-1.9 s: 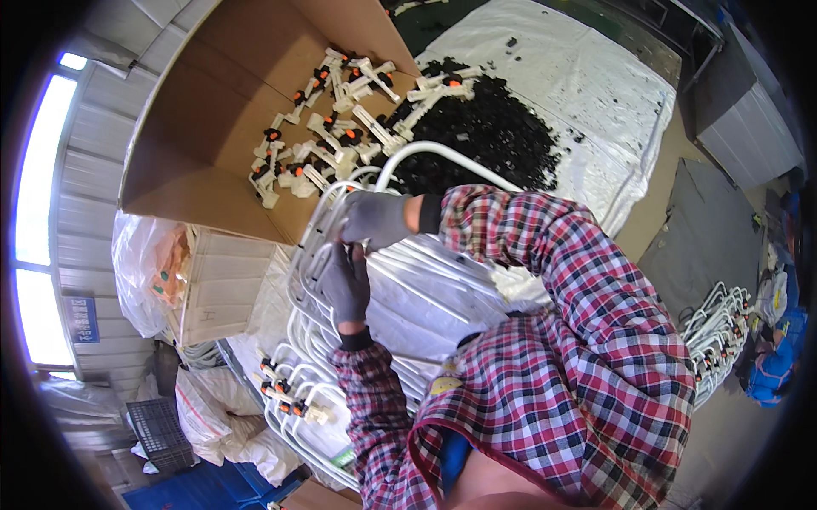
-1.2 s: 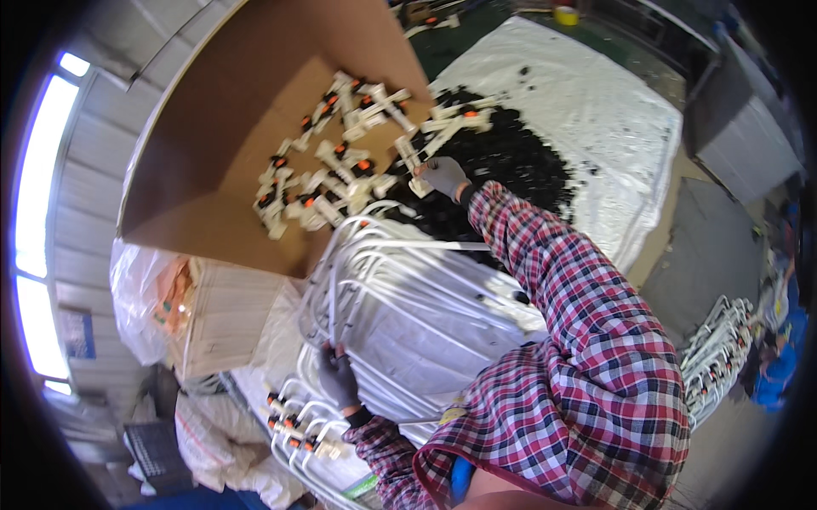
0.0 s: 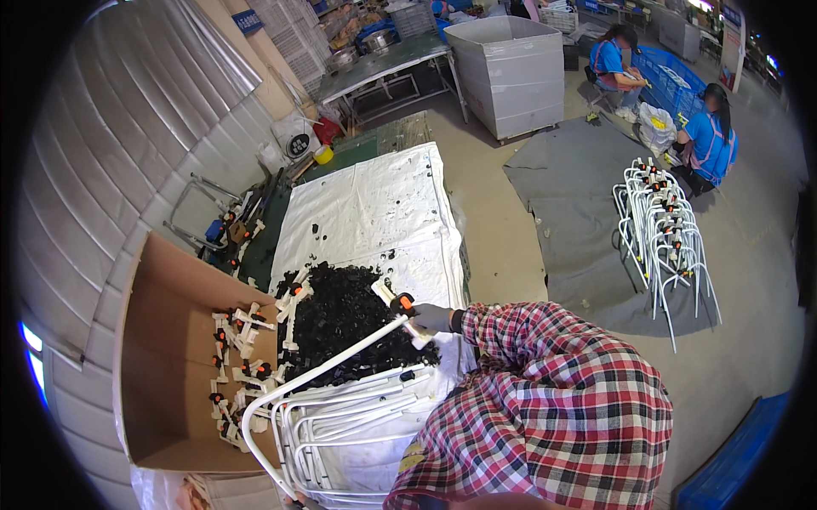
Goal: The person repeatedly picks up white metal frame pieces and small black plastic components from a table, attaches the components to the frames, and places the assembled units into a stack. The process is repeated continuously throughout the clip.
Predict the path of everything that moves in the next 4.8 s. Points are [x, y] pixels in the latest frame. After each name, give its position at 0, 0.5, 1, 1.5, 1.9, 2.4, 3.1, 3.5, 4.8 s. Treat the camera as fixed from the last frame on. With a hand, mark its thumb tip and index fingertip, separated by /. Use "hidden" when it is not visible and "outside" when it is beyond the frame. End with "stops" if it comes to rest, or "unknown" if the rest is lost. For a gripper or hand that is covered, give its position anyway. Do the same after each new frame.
white U-shaped metal tube frame: [245, 427] [247, 418] [249, 409] [251, 411] [248, 414] [249, 425] [256, 413] [258, 421] [289, 411]
cream and black clamp with orange button: [402, 310] [419, 298] [407, 301] [416, 298] [412, 302] [404, 314] [421, 298] [423, 303] [389, 369]
left hand: [299, 493]/[298, 498] [296, 483]/[289, 485] [296, 479]/[290, 483] [295, 477]/[292, 480] [295, 474]/[290, 476] [299, 486]/[292, 487] [301, 480]/[295, 479] [303, 482]/[297, 483] [398, 380]/[397, 375]
right hand: [412, 323]/[410, 326] [425, 314]/[415, 308] [418, 315]/[421, 306] [420, 312]/[422, 304] [418, 315]/[416, 312] [411, 325]/[409, 323] [429, 312]/[428, 306] [432, 317]/[422, 314] [404, 374]/[393, 362]

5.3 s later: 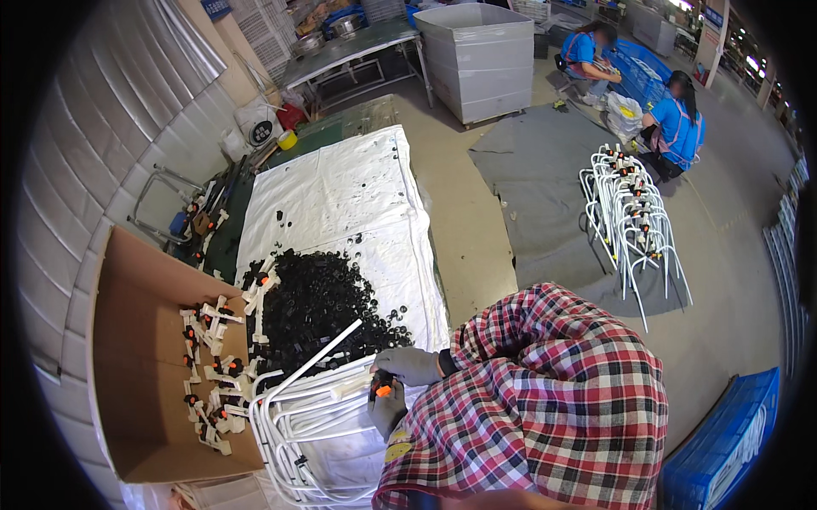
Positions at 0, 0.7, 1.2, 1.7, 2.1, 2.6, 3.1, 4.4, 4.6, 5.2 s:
white U-shaped metal tube frame: [266, 414] [266, 414] [266, 414] [266, 414] [310, 486] [263, 426] [230, 412] [235, 414] [234, 417] [258, 426]
cream and black clamp with orange button: [380, 385] [391, 372] [390, 374] [399, 354] [435, 348] [409, 324] [405, 273] [419, 269] [423, 268] [403, 280]
left hand: [385, 384]/[386, 382] [398, 383]/[405, 386] [391, 386]/[403, 392] [414, 415]/[419, 417] [362, 457]/[351, 463] [310, 474]/[297, 471] [278, 475]/[273, 469] [279, 469]/[280, 465] [282, 472]/[281, 467] [290, 456]/[264, 447]
right hand: [395, 377]/[374, 370] [399, 381]/[394, 374] [389, 377]/[392, 374] [389, 360]/[380, 341] [434, 344]/[430, 349] [412, 317]/[414, 315] [408, 264]/[401, 274] [425, 262]/[413, 269] [430, 261]/[416, 267] [408, 299]/[409, 284]

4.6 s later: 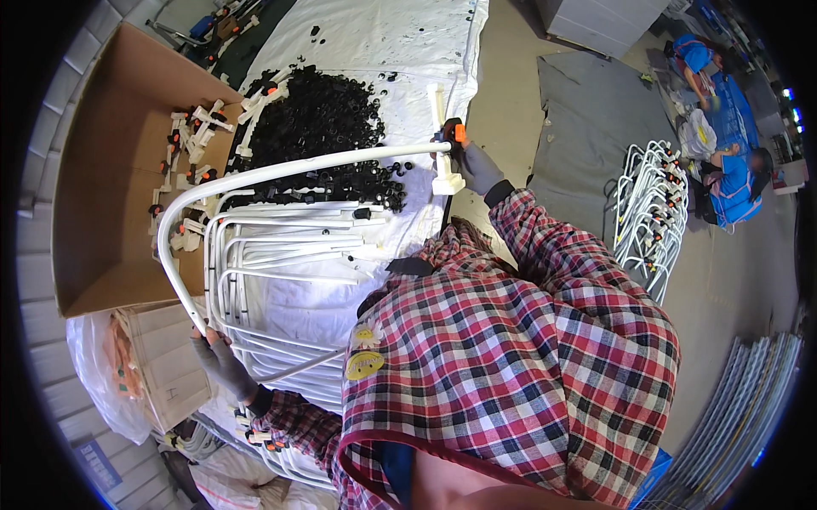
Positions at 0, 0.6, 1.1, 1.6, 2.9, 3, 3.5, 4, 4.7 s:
white U-shaped metal tube frame: [166, 255] [190, 273] [236, 250] [191, 277] [187, 241] [194, 232] [208, 234] [238, 222] [255, 176]
cream and black clamp with orange button: [448, 139] [430, 138] [245, 245] [227, 352] [195, 293] [194, 277] [208, 269] [229, 237] [245, 201]
small black plastic clip: hidden hidden hidden hidden [323, 134] [312, 126] [348, 127] [292, 98] [258, 184]
left hand: [208, 331]/[210, 325] [222, 314]/[196, 297] [266, 247]/[248, 222] [238, 342]/[222, 334] [206, 294]/[194, 274] [208, 281]/[207, 273] [221, 272]/[219, 259] [245, 242]/[241, 223] [262, 216]/[255, 196]
right hand: [460, 134]/[440, 135] [428, 161]/[433, 146] [250, 223]/[187, 206] [388, 122]/[372, 111] [323, 152]/[333, 136] [313, 142]/[325, 127] [347, 140]/[345, 132] [302, 129]/[294, 119] [368, 158]/[365, 150]

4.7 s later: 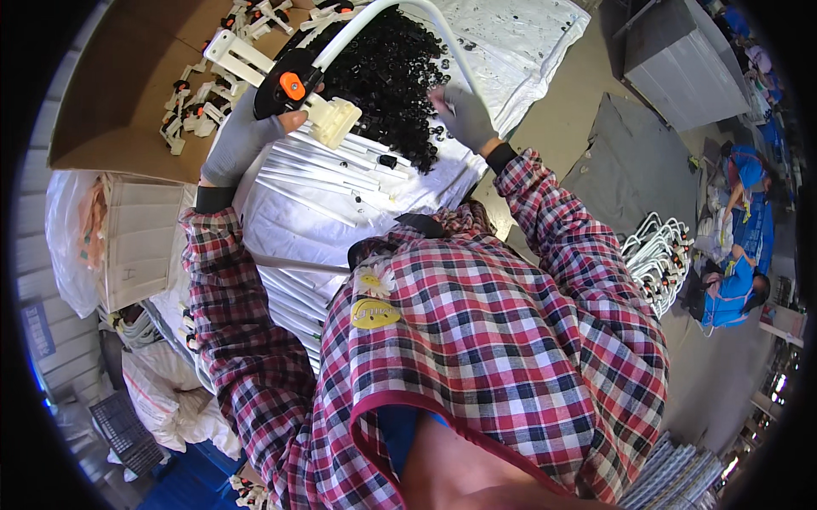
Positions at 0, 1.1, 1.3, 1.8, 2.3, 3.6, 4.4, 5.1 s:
white U-shaped metal tube frame: [322, 61] [330, 74] [316, 92] [309, 105] [267, 200] [218, 406] [215, 423] [215, 423]
cream and black clamp with orange button: [288, 87] [307, 77] [305, 82] [304, 85] [264, 170] [222, 407] stops
white U-shaped metal tube frame: hidden hidden hidden hidden [186, 298] [210, 196] [212, 188] [171, 148]
small black plastic clip: [313, 74] [342, 64] [334, 68] hidden hidden hidden hidden hidden
left hand: [302, 112]/[301, 87] [308, 95]/[326, 73] [310, 105]/[325, 73] [320, 115]/[321, 76] [298, 330]/[254, 304] [301, 372]/[286, 376] [263, 285]/[271, 287] [169, 292]/[144, 271]
right hand: [433, 105]/[433, 96] [355, 69]/[345, 53] [346, 74]/[334, 56] [342, 66]/[347, 43] [521, 132]/[522, 146] [377, 196]/[374, 181] [390, 188]/[386, 169] [430, 111]/[437, 125]

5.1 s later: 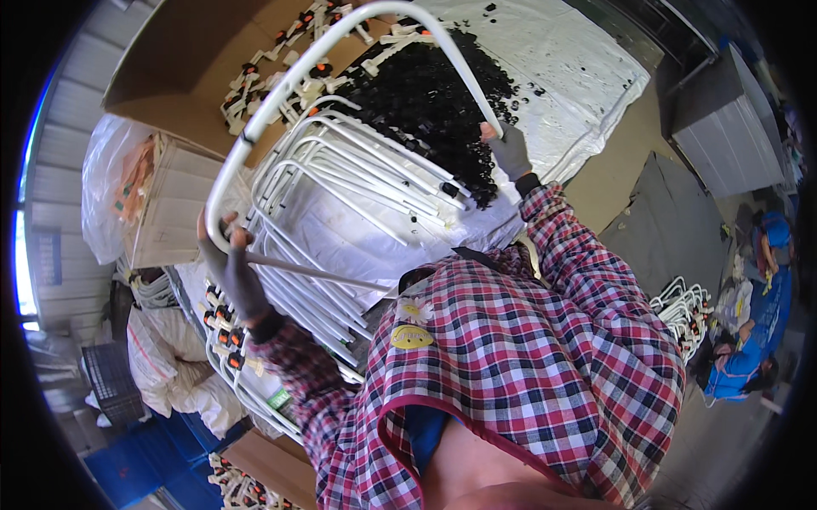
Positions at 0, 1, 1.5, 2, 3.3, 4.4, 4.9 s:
white U-shaped metal tube frame: [266, 112] [214, 204] [214, 207] [305, 127] [257, 186] [223, 181] [299, 134]
cream and black clamp with orange button: [386, 54] [386, 54] [386, 54] [386, 54] [419, 68] [478, 122] [399, 28]
small black plastic clip: hidden [444, 126] [436, 130] hidden hidden hidden [283, 169]
left hand: [237, 229]/[214, 209] [236, 273]/[238, 271] [237, 264]/[239, 269] [301, 163]/[284, 148] [257, 231]/[258, 229] [236, 236]/[240, 232] [297, 174]/[273, 142]
right hand: [483, 125]/[487, 138] [442, 134]/[444, 124] [432, 139]/[437, 133] [325, 99]/[332, 95] [436, 78]/[433, 65] [490, 87]/[478, 95] [392, 57]/[393, 54]

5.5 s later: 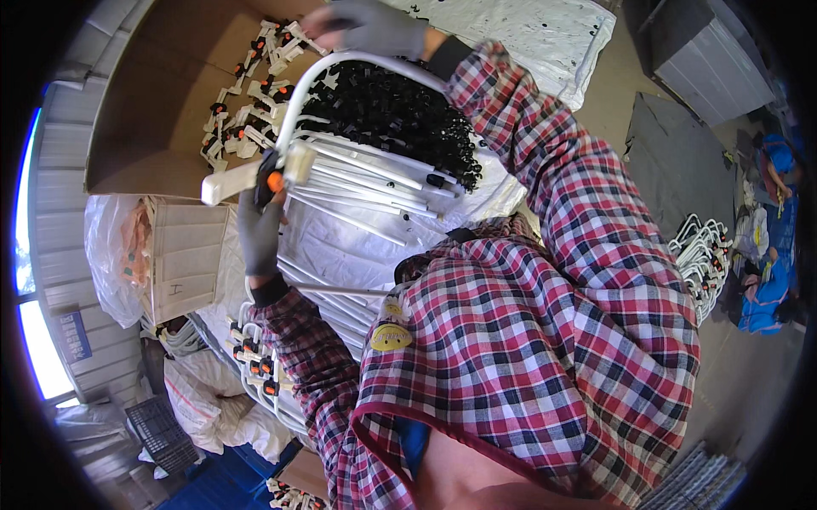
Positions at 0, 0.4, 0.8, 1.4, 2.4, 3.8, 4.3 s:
white U-shaped metal tube frame: [283, 138] [230, 237] [225, 250] [222, 244] [355, 131] [335, 163] [331, 173]
cream and black clamp with orange button: [268, 177] [236, 283] [235, 296] [225, 280] [331, 152] [317, 161] [318, 165]
small black plastic clip: hidden hidden [434, 119] [445, 119] [352, 140] [340, 149] hidden
left hand: [279, 193]/[271, 185] [248, 276]/[242, 276] [247, 291]/[239, 289] [240, 278]/[230, 269] [351, 177]/[338, 131] [321, 188]/[326, 148] [329, 200]/[327, 151]
right hand: [330, 52]/[315, 35] [433, 131]/[432, 116] [434, 128]/[440, 117] [441, 132]/[441, 121] [437, 125]/[431, 102] [355, 145]/[334, 134] [341, 153]/[354, 127]

